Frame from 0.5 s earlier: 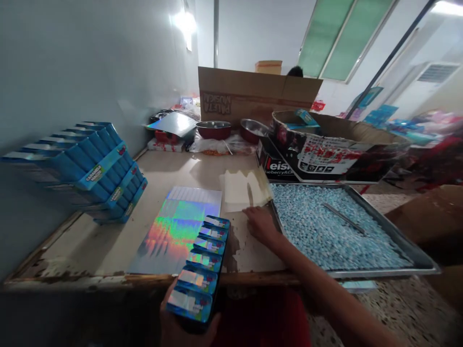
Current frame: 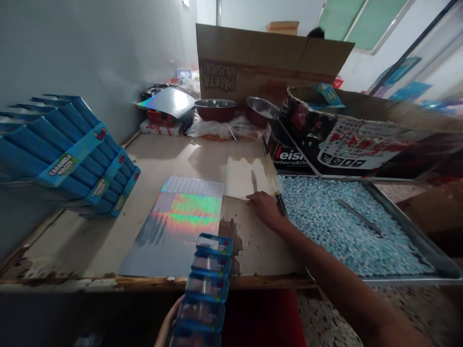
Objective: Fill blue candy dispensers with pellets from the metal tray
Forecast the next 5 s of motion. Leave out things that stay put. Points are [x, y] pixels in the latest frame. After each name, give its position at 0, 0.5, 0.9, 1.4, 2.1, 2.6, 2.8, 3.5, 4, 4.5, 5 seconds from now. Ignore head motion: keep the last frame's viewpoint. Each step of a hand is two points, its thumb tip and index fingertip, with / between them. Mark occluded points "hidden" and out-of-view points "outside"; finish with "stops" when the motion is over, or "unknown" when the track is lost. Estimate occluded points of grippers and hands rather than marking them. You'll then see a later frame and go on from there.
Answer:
pack of blue candy dispensers: [205, 279] [211, 290] [211, 290] [211, 290] [211, 290] [211, 293] [210, 295] [207, 298] [206, 312] [209, 341] [213, 287]
clear plastic sleeve: [242, 183] [242, 183] [220, 189] [223, 219] [226, 221] [221, 218] [221, 212] [218, 216] [213, 242] [213, 326] [215, 282]
right hand: [250, 202]/[249, 200] [233, 200]/[246, 196] [211, 207]/[225, 200] [238, 241]/[241, 245] [239, 245]/[239, 251] [240, 247]/[236, 251] [239, 254]/[233, 248] [236, 251]/[233, 248] [241, 287]/[234, 295] outside outside

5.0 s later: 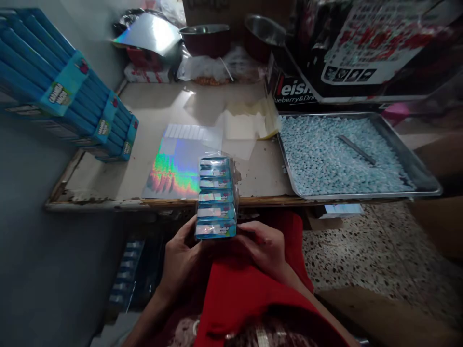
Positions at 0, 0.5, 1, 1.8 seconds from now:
pack of blue candy dispensers: [216, 198] [222, 175] [224, 178] [225, 180]
clear plastic sleeve: [217, 193] [223, 174] [225, 177] [227, 180]
left hand: [217, 233]/[208, 214] [218, 208]/[210, 193] [223, 211]/[212, 195] [204, 146]/[202, 138]
right hand: [238, 235]/[236, 225] [245, 204]/[239, 202] [237, 213]/[238, 192] [262, 182]/[263, 170]

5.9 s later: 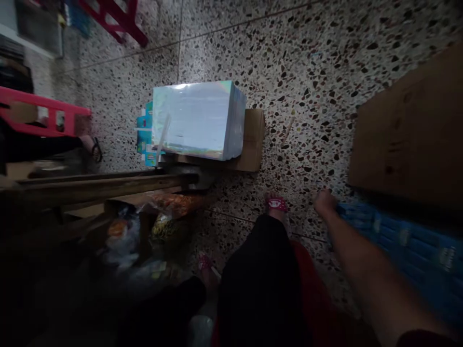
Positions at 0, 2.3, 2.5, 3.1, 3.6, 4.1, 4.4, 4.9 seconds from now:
right hand: [313, 194]/[310, 194] outside outside outside outside outside outside unknown

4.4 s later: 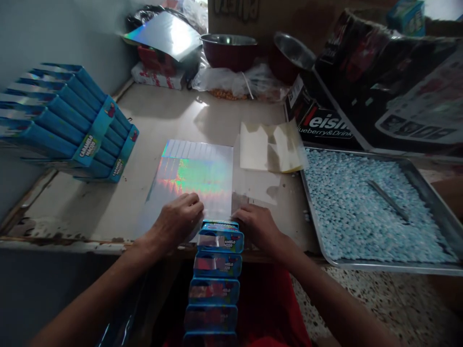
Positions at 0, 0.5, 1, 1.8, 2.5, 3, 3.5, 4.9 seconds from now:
pack of blue candy dispensers: [216, 284] [215, 280] [214, 278] [213, 274] [207, 272] [206, 267] [204, 271] [239, 238]
clear plastic sleeve: [219, 191] [215, 188] [222, 185] [227, 200] [222, 185] [224, 181] [222, 186] [245, 242]
left hand: [199, 208]/[197, 214] [189, 225]/[192, 228] [194, 217]/[194, 224] [192, 229]/[187, 228] [197, 237]/[197, 231] [188, 236]/[193, 232] [190, 240]/[192, 232] [231, 308]/[221, 261]
right hand: [237, 221]/[234, 222] [243, 230]/[235, 230] [249, 230]/[247, 234] [250, 246]/[248, 245] [247, 223]/[243, 223] [243, 228]/[242, 227] [246, 230]/[248, 225] [254, 300]/[267, 270]

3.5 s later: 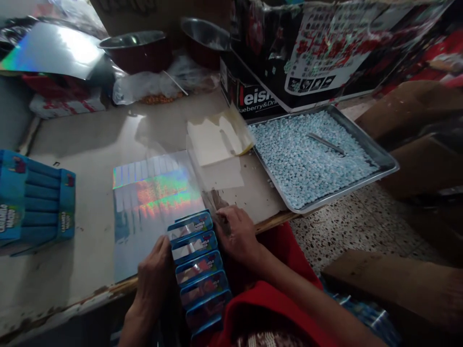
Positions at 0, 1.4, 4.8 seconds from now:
pack of blue candy dispensers: [199, 273] [218, 231] hidden
clear plastic sleeve: [185, 193] [222, 232] hidden
left hand: [177, 254]/[176, 246] [227, 290]/[206, 258] unknown
right hand: [218, 222]/[219, 217] [248, 272]/[248, 244] unknown

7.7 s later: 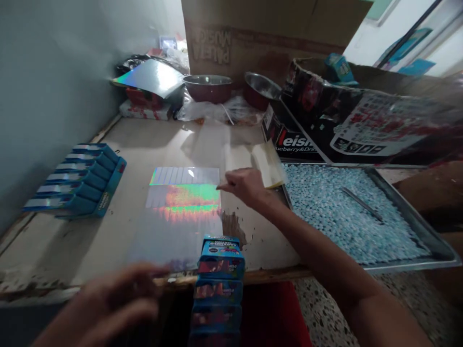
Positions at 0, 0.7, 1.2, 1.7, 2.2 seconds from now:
pack of blue candy dispensers: [218, 292] [218, 292] [218, 292] [218, 306] [217, 308]
clear plastic sleeve: [221, 154] [215, 191] [223, 210] [220, 211] [228, 210]
right hand: [220, 184]/[235, 185] [227, 216]/[231, 216] [242, 237]/[243, 243] [248, 250]/[242, 255] [252, 272]/[247, 266]

